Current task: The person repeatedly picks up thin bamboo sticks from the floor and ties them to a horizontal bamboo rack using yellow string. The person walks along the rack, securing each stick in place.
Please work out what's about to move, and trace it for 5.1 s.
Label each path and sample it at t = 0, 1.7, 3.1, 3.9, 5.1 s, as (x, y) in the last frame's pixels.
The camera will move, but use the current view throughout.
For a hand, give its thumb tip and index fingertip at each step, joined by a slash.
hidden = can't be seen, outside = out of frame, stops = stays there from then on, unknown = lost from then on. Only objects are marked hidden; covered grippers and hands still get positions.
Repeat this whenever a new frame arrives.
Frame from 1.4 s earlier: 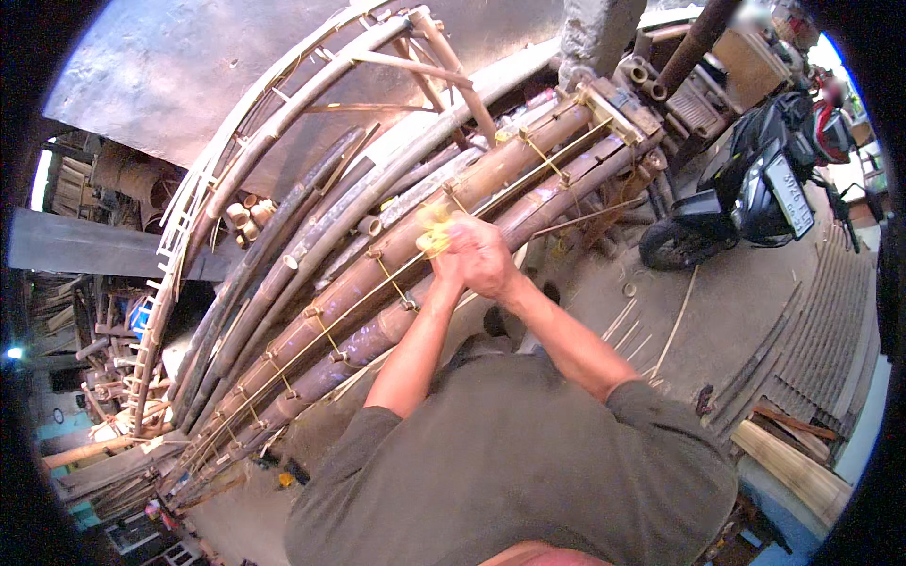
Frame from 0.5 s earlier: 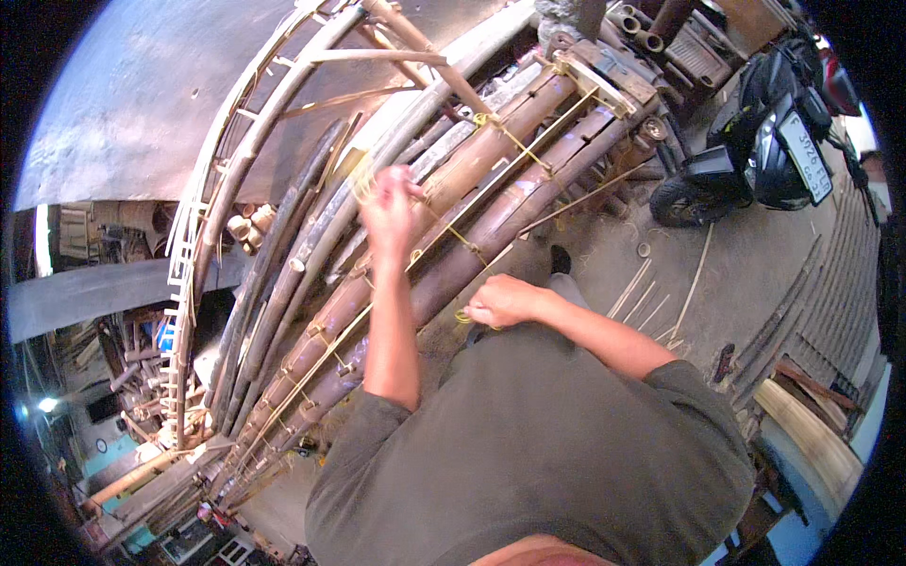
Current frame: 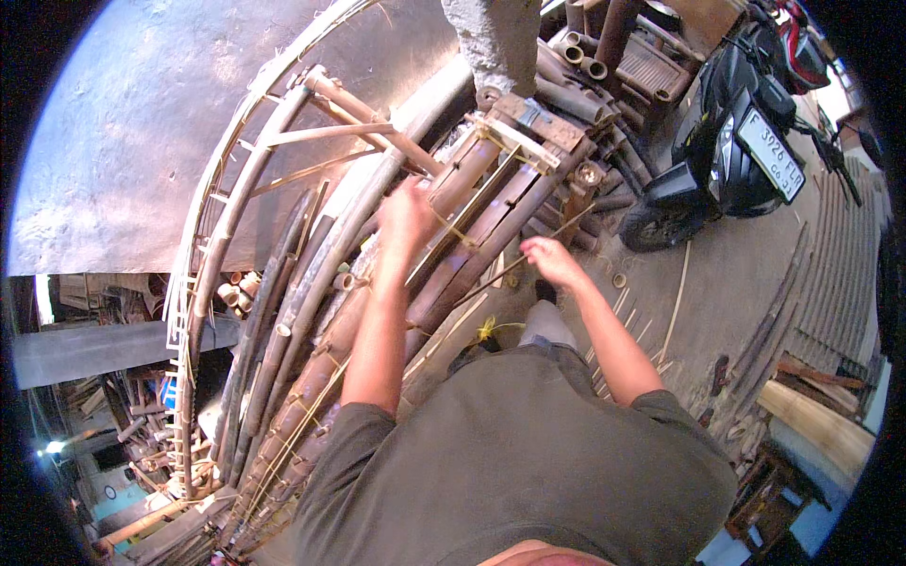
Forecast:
yellow string: (512, 146) (504, 153) (496, 156) stops
yellow string: hidden hidden (353, 381) (369, 330) (339, 371)
left hand: (423, 191)/(416, 184) (253, 202)/(253, 200) (329, 350)/(339, 348) (314, 295)/(317, 289) (295, 396)/(305, 392)
right hand: (528, 249)/(521, 247) (620, 221)/(606, 214) (377, 425)/(393, 421) (355, 475)/(356, 465) (334, 457)/(352, 455)

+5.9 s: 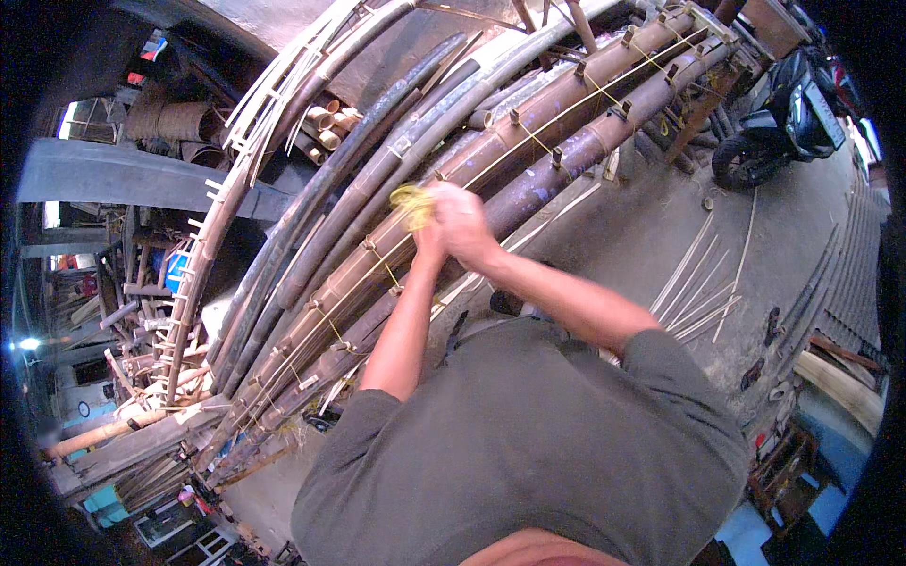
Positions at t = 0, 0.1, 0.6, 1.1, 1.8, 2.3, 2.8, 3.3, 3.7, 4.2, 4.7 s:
yellow string: (422, 209) (408, 221) (472, 214) (469, 203) (463, 194) (463, 194) (463, 194) (463, 194) hidden hidden hidden
yellow string: (385, 266) (385, 266) (385, 266) (385, 266) (344, 277) (397, 273) (391, 261) (385, 267) (385, 267) (385, 267) hidden
yellow string: (333, 325) (333, 325) (333, 325) (333, 325) (333, 325) (333, 325) (310, 333) (288, 341) (312, 349) (334, 319) (332, 322)
left hand: (459, 204)/(449, 196) (453, 196)/(449, 192) (448, 178)/(453, 184) (402, 163)/(403, 163) (396, 263)/(390, 246) (386, 251)/(389, 247) (357, 204)/(359, 202) (346, 307)/(341, 294) (335, 304)/(339, 301) (319, 249)/(323, 247) (308, 350)/(304, 344)
right hand: (442, 199)/(436, 212) (404, 192)/(414, 191) (466, 275)/(482, 282) (497, 297)/(491, 277) (332, 277)/(348, 280) (394, 335)/(417, 334) (382, 363)/(382, 346) (284, 329)/(292, 325) (314, 352)/(334, 352) (362, 376)/(368, 371) (309, 370)/(303, 372)

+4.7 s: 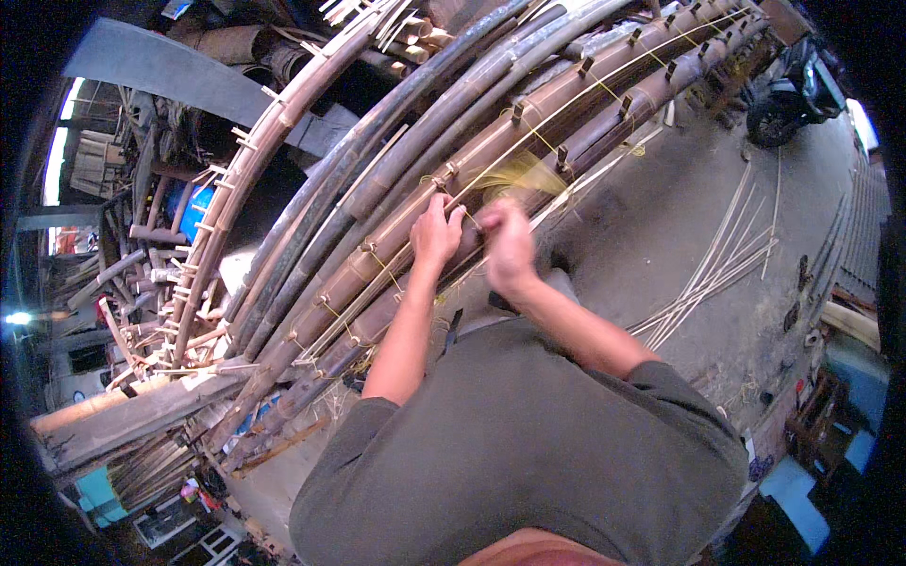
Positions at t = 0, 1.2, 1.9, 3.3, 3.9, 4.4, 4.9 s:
yellow string: (388, 272) hidden (358, 284) (374, 281) stops
yellow string: (340, 320) (340, 320) (340, 320) (309, 331) (298, 320) (331, 321) (334, 326)
left hand: (459, 208)/(448, 204) (409, 156)/(408, 156) (397, 261)/(394, 253) (357, 319)/(350, 311) (348, 311)/(354, 309) (315, 250)/(316, 247) (313, 348)/(315, 343)
right hand: (497, 205)/(484, 211) (483, 282)/(487, 275) (333, 253)/(358, 236) (318, 338)/(319, 342) (297, 326)/(322, 329) (370, 380)/(380, 373) (339, 361)/(332, 365)

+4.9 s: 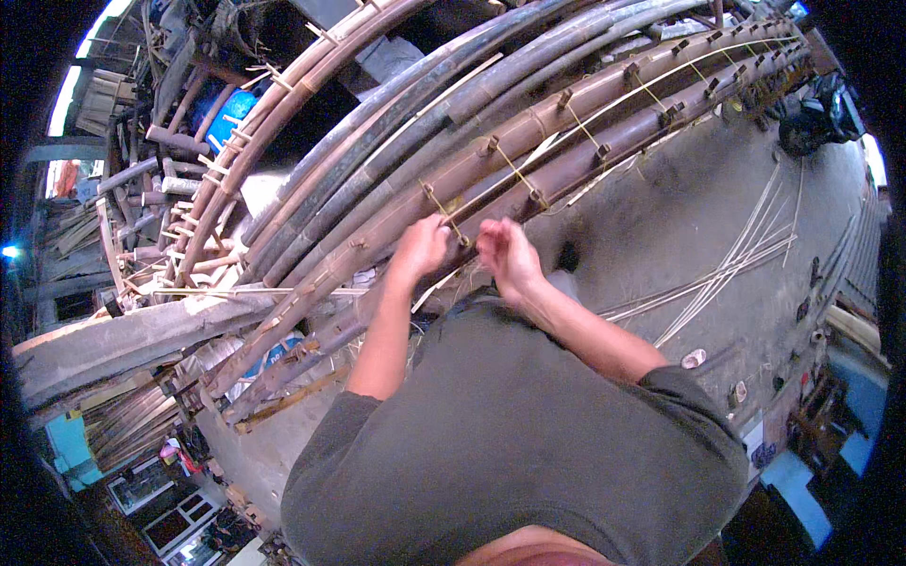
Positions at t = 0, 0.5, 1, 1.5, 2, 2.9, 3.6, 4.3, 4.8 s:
long thin bamboo stick: hidden hidden hidden hidden (777, 284) (724, 280) (813, 268) (786, 88) (660, 61)
yellow string: (447, 216) (431, 200) (448, 217) hidden hidden hidden hidden hidden hidden
left hand: (440, 219)/(438, 216) (444, 217)/(448, 216) (403, 140)/(412, 143) (485, 93)/(473, 89) (740, 157)/(733, 147) (709, 252)/(709, 236) (719, 257)/(703, 239) (757, 126)/(749, 131) (630, 64)/(616, 72)
right hand: (492, 227)/(479, 233) (392, 170)/(405, 189) (461, 288)/(472, 292) (609, 254)/(604, 253) (714, 271)/(706, 274) (714, 288)/(710, 290) (795, 291)/(793, 292) (795, 100)/(789, 95) (763, 103)/(755, 102)

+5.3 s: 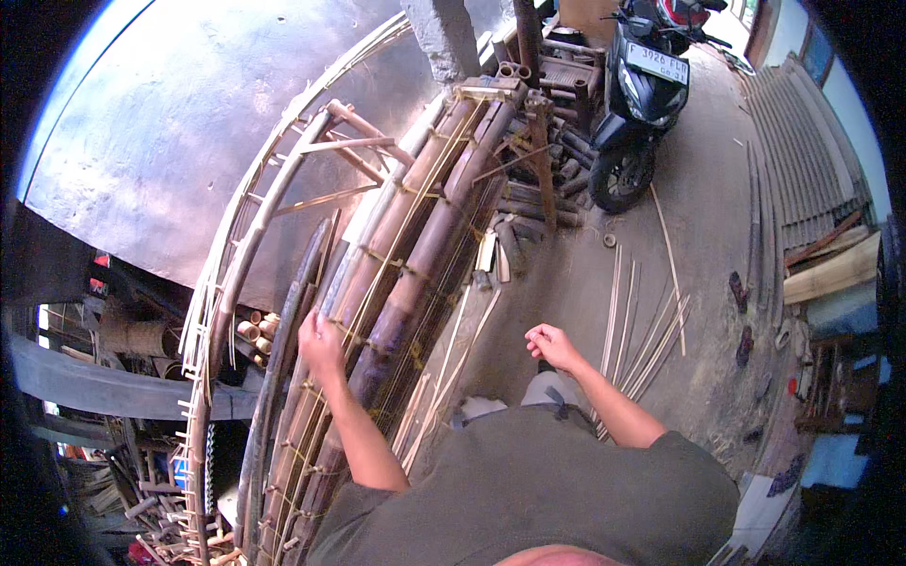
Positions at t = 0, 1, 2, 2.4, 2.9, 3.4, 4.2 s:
long thin bamboo stick: (354, 318) (415, 217) (392, 384) stops
yellow string: (483, 96) (483, 96) (483, 96) (483, 96) (472, 114) (492, 107) (481, 94)
yellow string: (453, 139) (453, 139) (469, 155) (454, 167) (453, 138) stops
left hand: (321, 321)/(312, 312) (455, 156)/(453, 158) (439, 130)/(445, 136) (424, 141)/(420, 146) (478, 122)/(474, 127) (478, 109)/(479, 113) (348, 129)/(339, 130)
right hand: (532, 331)/(528, 336) (502, 168)/(498, 177) (488, 175)/(503, 180) (514, 140)/(515, 148) (447, 103)/(443, 110) (525, 121)/(537, 127) (616, 246)/(609, 245)

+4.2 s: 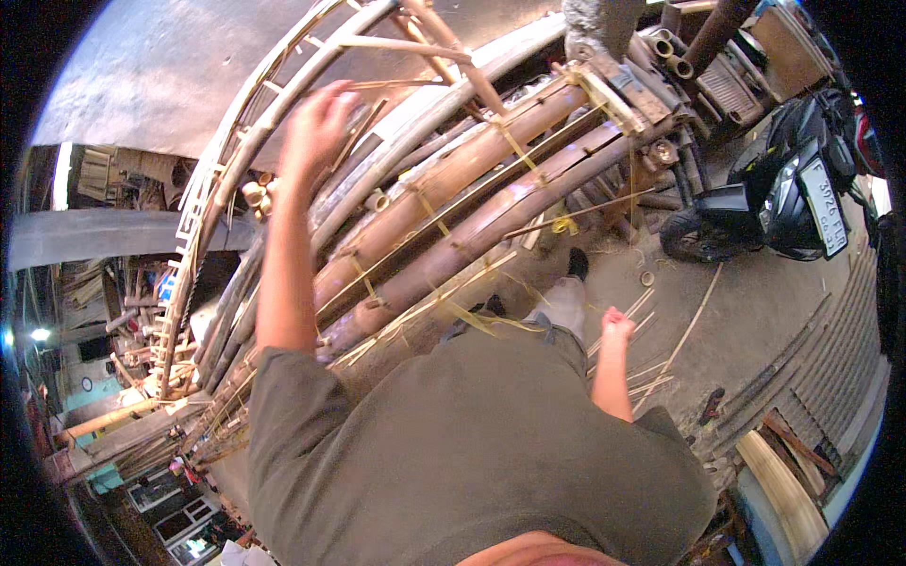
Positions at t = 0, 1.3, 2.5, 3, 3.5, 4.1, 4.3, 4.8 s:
yellow string: (433, 215) (410, 252) (431, 220) stops
yellow string: (365, 277) (365, 277) (352, 276) (376, 296) (357, 283) stops
yellow string: hidden (313, 324) (313, 324) (313, 324) (313, 320) (313, 315) (288, 312) (321, 320)
left hand: (358, 96)/(354, 83) (430, 221)/(436, 218) (377, 267)/(377, 257) (367, 269)/(375, 268) (337, 219)/(342, 214) (327, 305)/(333, 296) (323, 310)/(329, 304) (293, 255)/(301, 252)
right hand: (636, 323)/(630, 319) (399, 242)/(414, 242) (314, 270)/(327, 271) (380, 351)/(400, 351) (370, 366)/(374, 355) (281, 288)/(296, 277) (271, 305)/(288, 317) (337, 369)/(352, 370)

